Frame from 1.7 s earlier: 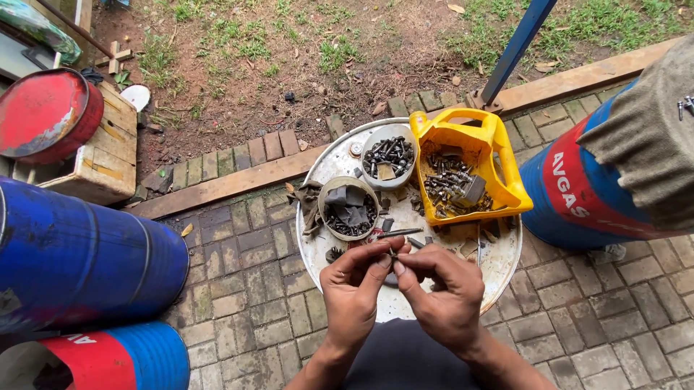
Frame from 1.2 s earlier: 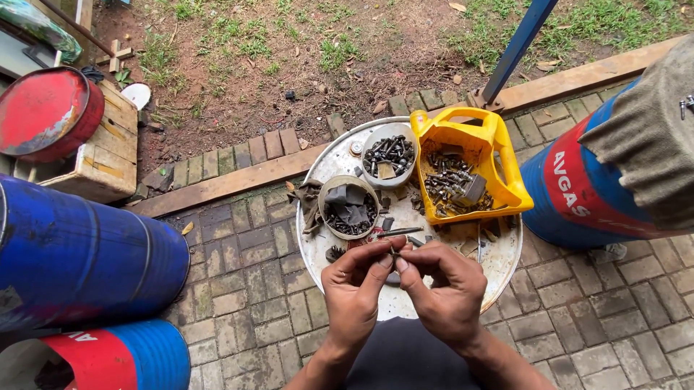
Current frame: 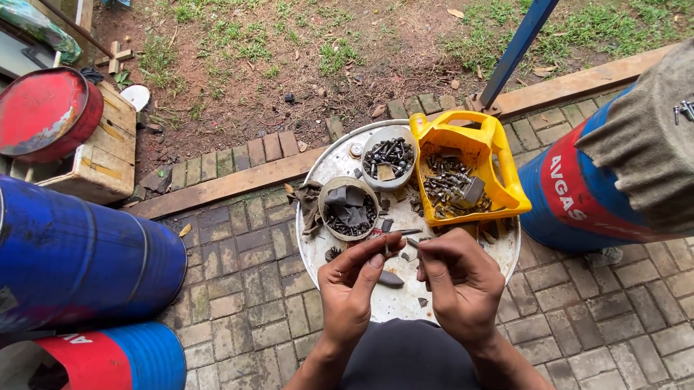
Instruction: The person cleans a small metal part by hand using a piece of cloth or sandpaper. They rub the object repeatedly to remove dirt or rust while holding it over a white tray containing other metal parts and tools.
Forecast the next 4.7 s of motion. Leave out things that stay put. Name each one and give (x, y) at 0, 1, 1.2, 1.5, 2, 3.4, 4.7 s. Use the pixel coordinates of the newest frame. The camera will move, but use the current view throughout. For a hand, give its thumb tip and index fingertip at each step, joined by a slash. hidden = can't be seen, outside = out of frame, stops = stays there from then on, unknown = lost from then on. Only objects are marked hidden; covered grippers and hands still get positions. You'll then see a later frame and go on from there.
small metal bolt: (386, 249) (386, 267) (382, 264) (382, 265) (395, 270) (387, 268) (395, 266)
small piece of sandpaper: (419, 248) (397, 270) (400, 267) (399, 272) (405, 275) (405, 268) (404, 276)
left hand: (382, 257)/(391, 239) (389, 274)/(394, 265) (382, 270)/(389, 261) (382, 270)/(387, 262) (395, 276)/(397, 269) (387, 274)/(386, 267) (396, 273)/(399, 265)
right hand: (425, 249)/(420, 249) (400, 279)/(397, 272) (404, 276)/(404, 267) (402, 281)/(400, 269) (409, 279)/(409, 279) (411, 281)/(409, 274) (406, 277)/(411, 276)

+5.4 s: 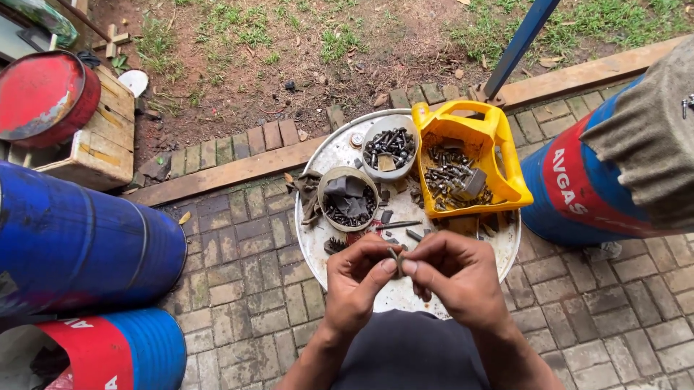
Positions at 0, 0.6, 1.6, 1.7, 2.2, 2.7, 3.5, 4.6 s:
right hand: (403, 266)/(408, 263) (410, 268)/(410, 264) (407, 267)/(411, 266) (408, 257)/(413, 260) (408, 259)/(414, 260) (406, 268)/(414, 270) (409, 270)/(419, 269) (410, 269)/(422, 270)

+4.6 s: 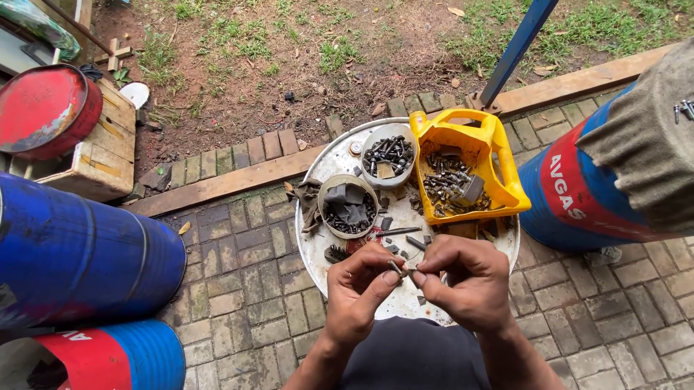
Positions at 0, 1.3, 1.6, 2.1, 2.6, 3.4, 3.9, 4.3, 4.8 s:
small metal bolt: (396, 268) (393, 263) (385, 261) (394, 264) (425, 264) (440, 259) (460, 267) (460, 267) (465, 272)
small piece of sandpaper: (411, 272) (407, 256) (411, 250) (416, 280) (439, 270) (459, 262) (477, 272) stops
left hand: (396, 275)/(400, 264) (392, 268)/(398, 260) (381, 266)/(388, 258) (390, 268)/(394, 266) (422, 269)/(426, 260) (442, 265)/(445, 253) (463, 273)/(463, 264) (463, 273)/(464, 265) (472, 278)/(470, 267)
right hand: (412, 273)/(424, 274) (409, 253)/(416, 260) (413, 253)/(409, 239) (421, 284)/(420, 275) (447, 274)/(451, 270) (466, 267)/(467, 263) (487, 274)/(493, 272) stops

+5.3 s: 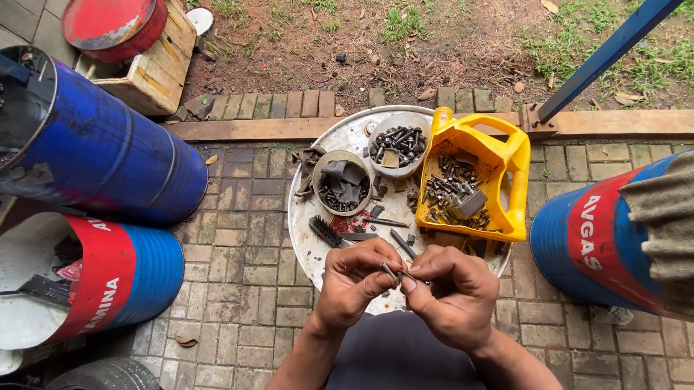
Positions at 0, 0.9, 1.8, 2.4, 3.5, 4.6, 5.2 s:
small metal bolt: (389, 272) (392, 268) (390, 267) (388, 262) (402, 253) (392, 244) (386, 236)
small piece of sandpaper: (402, 276) (402, 271) (400, 270) (399, 269) (410, 259) (399, 249) (392, 235)
left hand: (392, 280)/(396, 272) (395, 276)/(396, 263) (394, 274)/(394, 261) (390, 269)/(390, 256) (404, 261)/(406, 252) (393, 251)/(399, 242) (385, 241)/(388, 234)
right hand: (404, 279)/(417, 280) (406, 270)/(417, 273) (403, 265)/(416, 270) (404, 267)/(416, 270) (413, 261)/(424, 262) (401, 251)/(410, 254) (396, 238)/(403, 242)

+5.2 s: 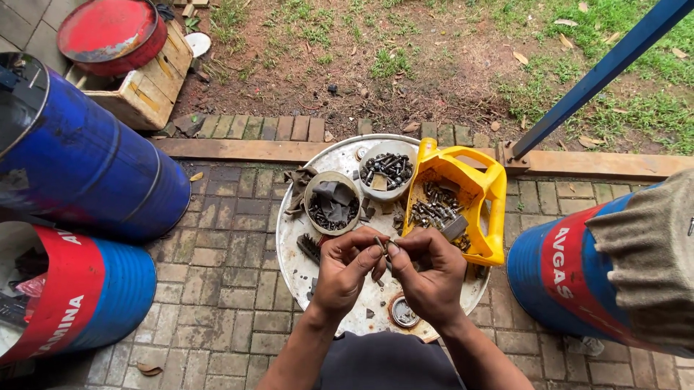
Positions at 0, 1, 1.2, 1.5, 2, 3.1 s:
right hand: (392, 247)/(398, 251) (385, 253)/(389, 254) (384, 255)/(389, 254) (388, 257)/(394, 260) (391, 257)/(400, 260) (396, 256)/(409, 264)

